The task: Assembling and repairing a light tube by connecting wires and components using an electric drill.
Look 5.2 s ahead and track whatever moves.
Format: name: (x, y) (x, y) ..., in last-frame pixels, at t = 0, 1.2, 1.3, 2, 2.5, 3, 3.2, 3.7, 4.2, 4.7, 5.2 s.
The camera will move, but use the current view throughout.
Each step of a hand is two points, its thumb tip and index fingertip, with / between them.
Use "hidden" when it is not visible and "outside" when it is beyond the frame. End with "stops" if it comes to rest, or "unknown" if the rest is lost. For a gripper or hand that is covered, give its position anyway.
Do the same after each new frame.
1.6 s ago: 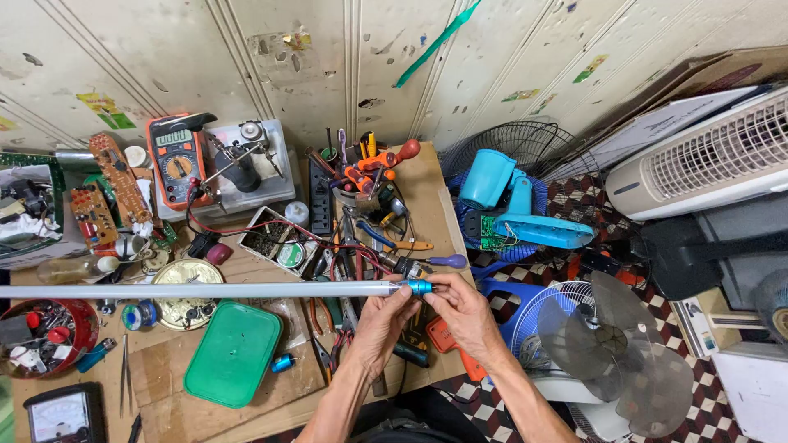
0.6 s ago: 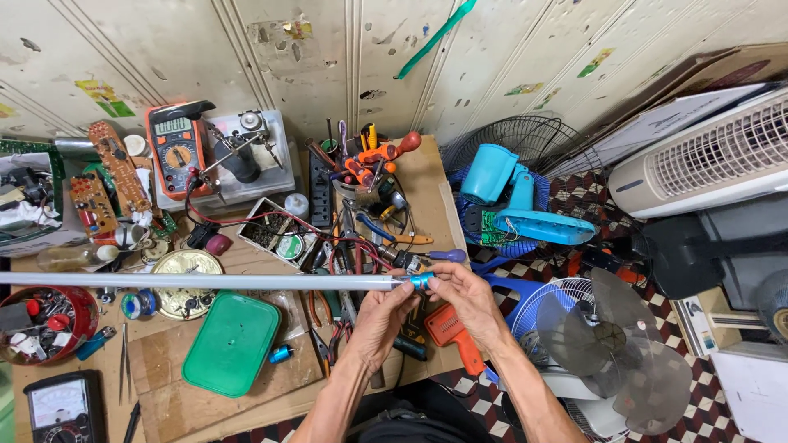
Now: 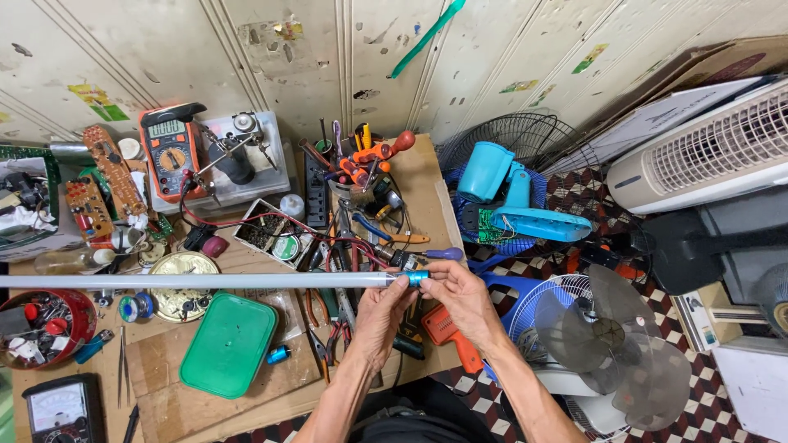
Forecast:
metallic blue end cap: (417, 278) (417, 277) (417, 277) (417, 275) (419, 278) (420, 286) (421, 286) (422, 287) stops
left hand: (401, 278)/(401, 271) (399, 274)/(403, 274) (400, 275)/(401, 273) (403, 269)/(403, 275) (405, 273)/(406, 277) (404, 280)/(411, 285) (368, 269)/(406, 281) (366, 277)/(380, 283) (381, 280)/(389, 284) (399, 281)/(408, 283) (398, 283)/(404, 278)
right hand: (426, 283)/(423, 270) (424, 283)/(420, 271) (425, 283)/(420, 272) (425, 288)/(419, 267) (425, 290)/(420, 267) (420, 300)/(415, 274) (421, 300)/(416, 274) (422, 300)/(415, 274) (427, 301)/(422, 279) (430, 304)/(423, 278) (435, 290)/(433, 267)

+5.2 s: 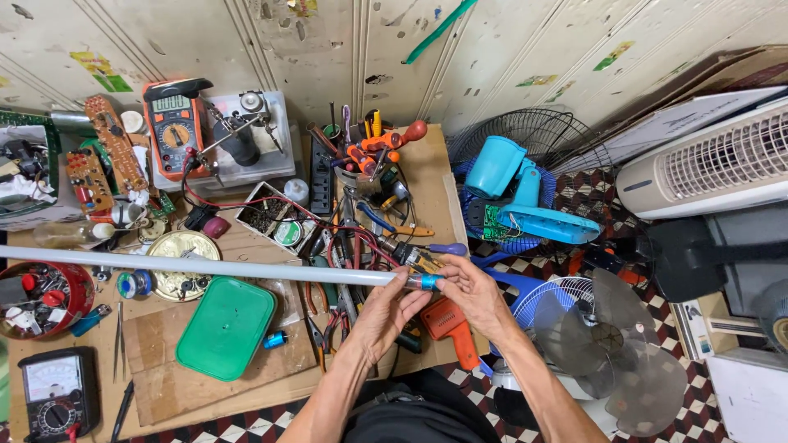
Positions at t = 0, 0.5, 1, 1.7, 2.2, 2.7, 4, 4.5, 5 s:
long white light tube: (209, 267) (209, 263) (223, 262) (232, 270) (237, 274) (236, 273) hidden hidden hidden
metallic blue end cap: (431, 282) (432, 281) (437, 280) (433, 288) (436, 288) (436, 290) hidden hidden (435, 237)
green tape strip: (441, 30) (441, 30) (441, 30) (441, 30) (441, 30) (441, 30) outside outside outside
left hand: (402, 275)/(408, 270) (406, 274)/(413, 272) (422, 302)/(411, 280) (429, 297)/(431, 275) stops
right hand: (438, 284)/(437, 261) (439, 279)/(435, 264) (435, 281)/(439, 256) (442, 290)/(445, 271) (442, 292)/(449, 273) (441, 293)/(447, 276) outside outside outside

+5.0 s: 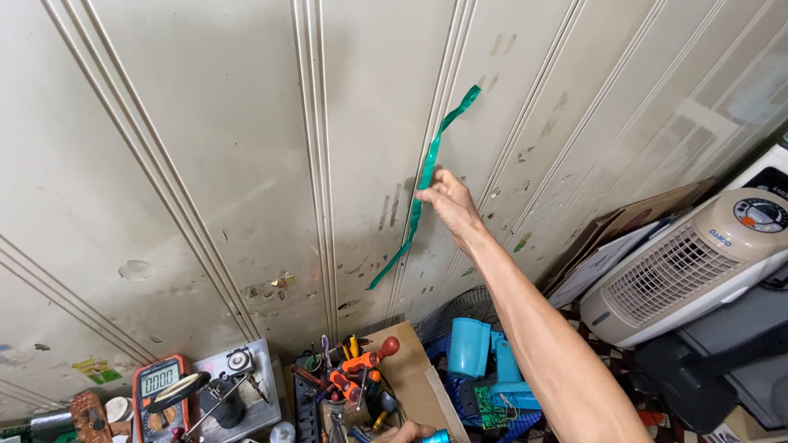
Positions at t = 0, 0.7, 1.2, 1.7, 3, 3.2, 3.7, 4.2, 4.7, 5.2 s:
metallic blue end cap: (437, 438) (435, 431) outside outside outside outside outside outside outside outside
green tape strip: (425, 182) (434, 179) (454, 211) (479, 260) (456, 272) (455, 274) (459, 280) (466, 286) (472, 290) (473, 286)
left hand: outside/(430, 431) outside/(426, 424) outside/(433, 442) outside outside outside outside outside/(469, 425) outside/(475, 423) outside/(474, 414)
right hand: (419, 194)/(422, 180) (417, 236)/(409, 236) (447, 313)/(438, 309) (512, 408)/(509, 376) (481, 431)/(476, 427) (485, 432)/(478, 432) (491, 437)/(482, 430) (496, 442)/outside outside outside

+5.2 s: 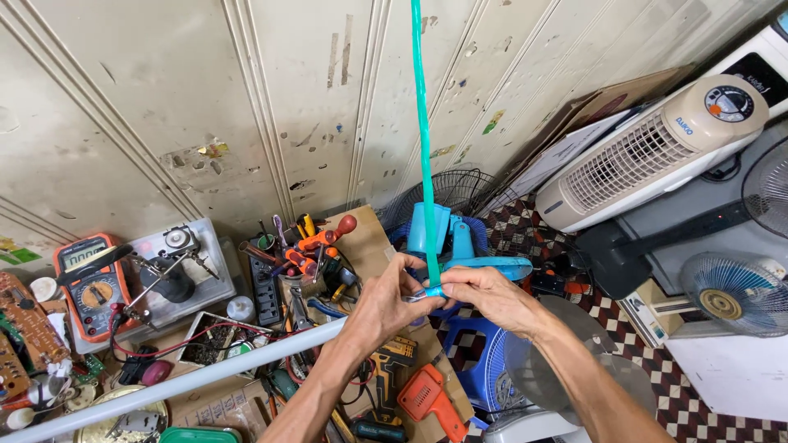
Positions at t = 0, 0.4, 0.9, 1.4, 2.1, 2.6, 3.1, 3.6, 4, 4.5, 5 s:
long white light tube: (219, 372) (220, 360) (225, 354) (215, 352) (243, 346) (238, 342) (243, 340) (234, 340) (205, 346) stops
metallic blue end cap: (436, 292) (440, 286) (438, 273) (429, 274) (436, 275) (434, 270) (435, 271) (432, 269) (430, 261) stops
green tape strip: (425, 145) (426, 138) (419, 129) (412, 139) (413, 138) (411, 141) (411, 142) (411, 143) (413, 137) (409, 131) (411, 130)
left hand: (441, 303)/(418, 267) (437, 294)/(421, 260) (430, 283)/(413, 255) (407, 297)/(400, 275) (418, 298)/(413, 276) (418, 292)/(408, 259) (415, 292)/(406, 256) (413, 290)/(396, 251) (328, 326)/(342, 328) (294, 308)/(298, 308) (298, 305)/(300, 304)
right hand: (443, 289)/(430, 292) (446, 304)/(428, 285) (437, 284)/(431, 286) (430, 280)/(424, 283) (445, 282)/(433, 272) (443, 279)/(427, 266) (442, 280)/(428, 266) (436, 283)/(429, 264) (435, 274)/(425, 255) stops

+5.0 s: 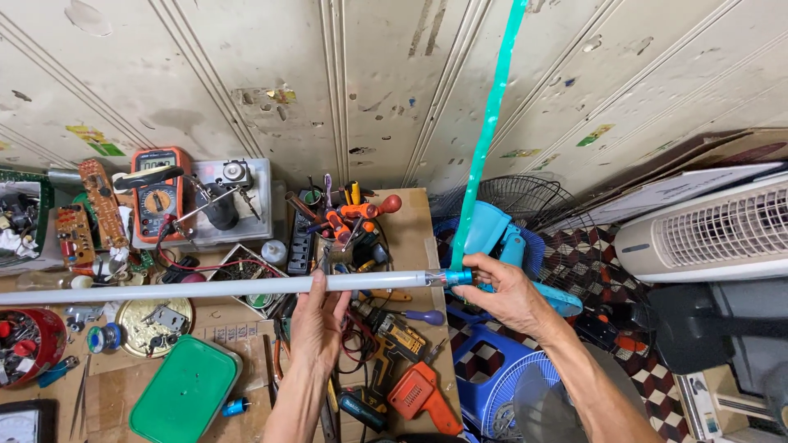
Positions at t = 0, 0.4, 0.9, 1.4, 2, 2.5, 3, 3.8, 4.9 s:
long white light tube: (222, 288) (234, 286) (238, 287) (240, 286) (240, 286) (238, 284) (239, 284) (240, 281) (239, 276)
metallic blue end cap: (458, 277) (460, 277) (459, 278) (459, 277) (459, 276) (462, 271) (466, 271) (466, 264) (458, 257)
green tape strip: (486, 135) (486, 135) (485, 137) (484, 136) (484, 135) (497, 130) (492, 130) (483, 129) (487, 115)
left hand: (318, 278)/(321, 277) (322, 274)/(324, 277) (321, 271)/(325, 279) (319, 265)/(326, 279) (324, 277)/(337, 273) (336, 276)/(344, 276) (335, 273)/(341, 278) (335, 264)/(343, 272) (454, 275)/(445, 241)
right hand: (458, 293)/(454, 270) (458, 291)/(456, 270) (459, 288)/(455, 271) (461, 286)/(456, 268) (460, 282)/(454, 268) (465, 274)/(458, 264) (464, 290)/(458, 262) (463, 273)/(459, 262) (457, 254)/(456, 253)

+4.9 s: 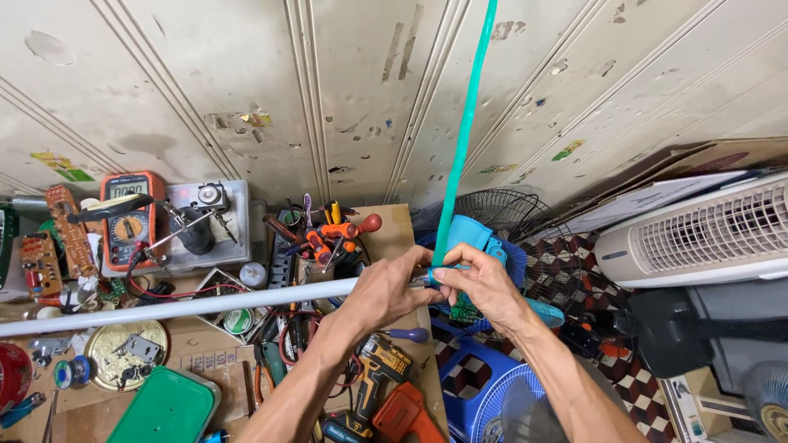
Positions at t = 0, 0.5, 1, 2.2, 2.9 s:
green tape strip: (464, 135) (464, 129) (468, 127) (467, 121) (470, 116)
left hand: (436, 295)/(426, 259) (429, 280)/(419, 259) (434, 284)/(421, 261) (435, 280)/(424, 255) (432, 272)/(425, 255)
right hand: (439, 273)/(438, 272) (445, 256)/(431, 265) (440, 262)/(439, 255) (451, 265)/(440, 257) (448, 254)/(437, 256)

